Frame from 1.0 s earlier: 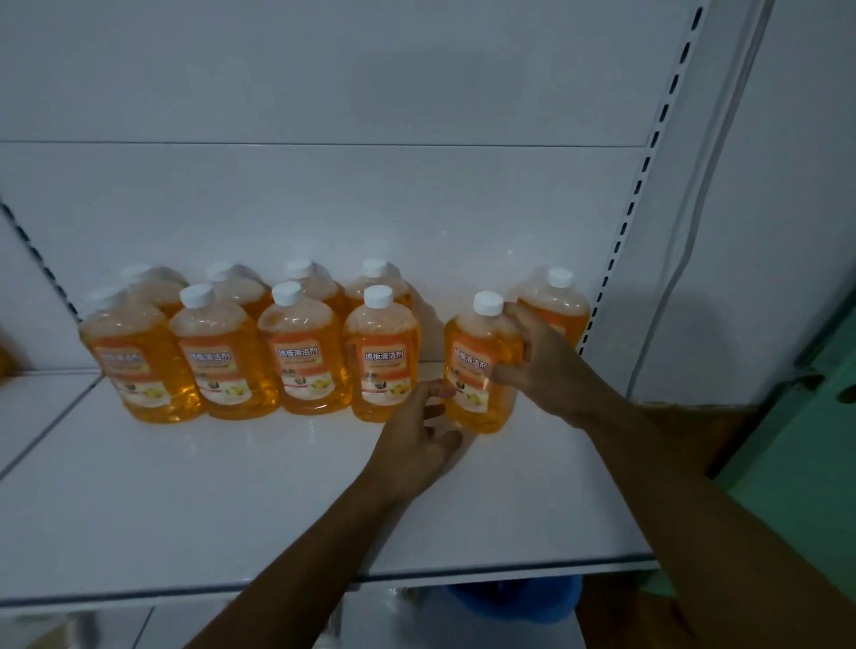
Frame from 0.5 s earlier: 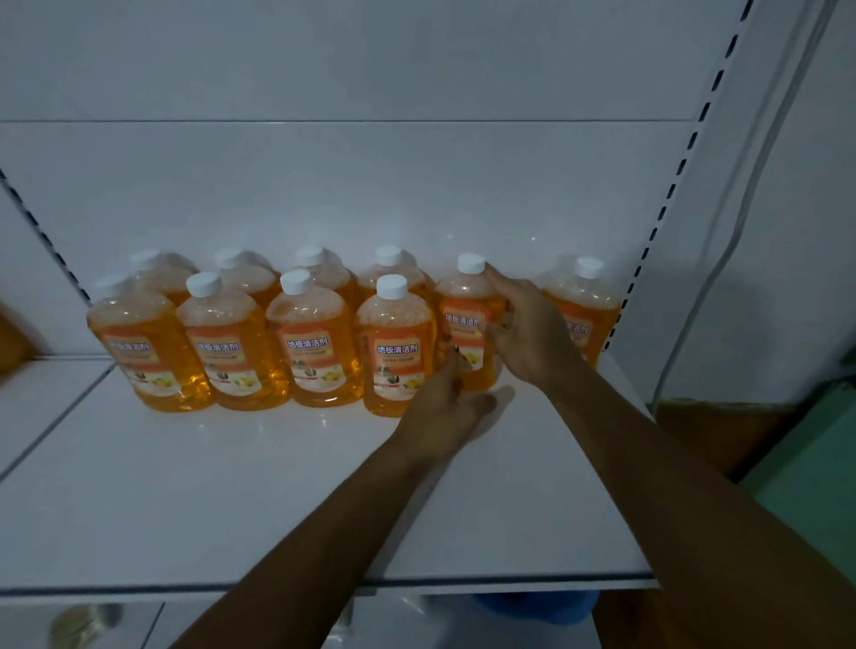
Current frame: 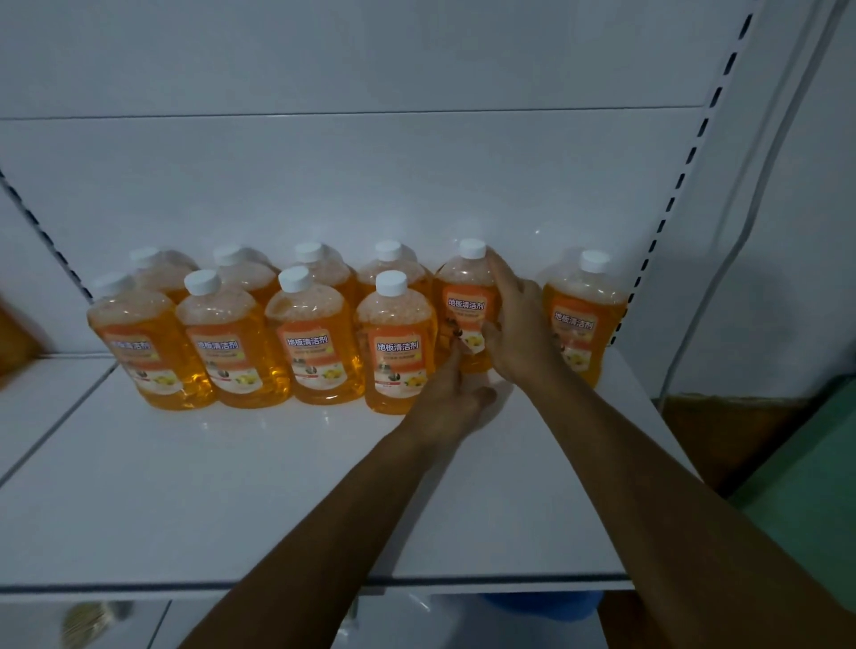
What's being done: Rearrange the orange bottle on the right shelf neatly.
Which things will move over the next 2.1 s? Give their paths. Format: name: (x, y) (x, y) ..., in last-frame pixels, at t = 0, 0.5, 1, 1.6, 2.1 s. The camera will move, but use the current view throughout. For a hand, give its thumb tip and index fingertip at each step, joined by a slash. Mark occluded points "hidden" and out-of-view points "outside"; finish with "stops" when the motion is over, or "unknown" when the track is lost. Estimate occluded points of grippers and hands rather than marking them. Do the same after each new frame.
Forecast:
orange cleaner bottle with white cap: (469, 310) (462, 293) stops
orange cleaner bottle with white cap: (582, 321) (581, 322) (496, 354) (471, 339) (460, 343)
left hand: (497, 386)/(472, 323) (569, 403)/(549, 358) (476, 412)/(479, 375) (447, 413)/(450, 388) (416, 421)/(425, 407)
right hand: (480, 317)/(492, 246) (561, 314)/(598, 265) (477, 344)/(509, 280) (461, 332)/(504, 275) (459, 339)/(524, 271)

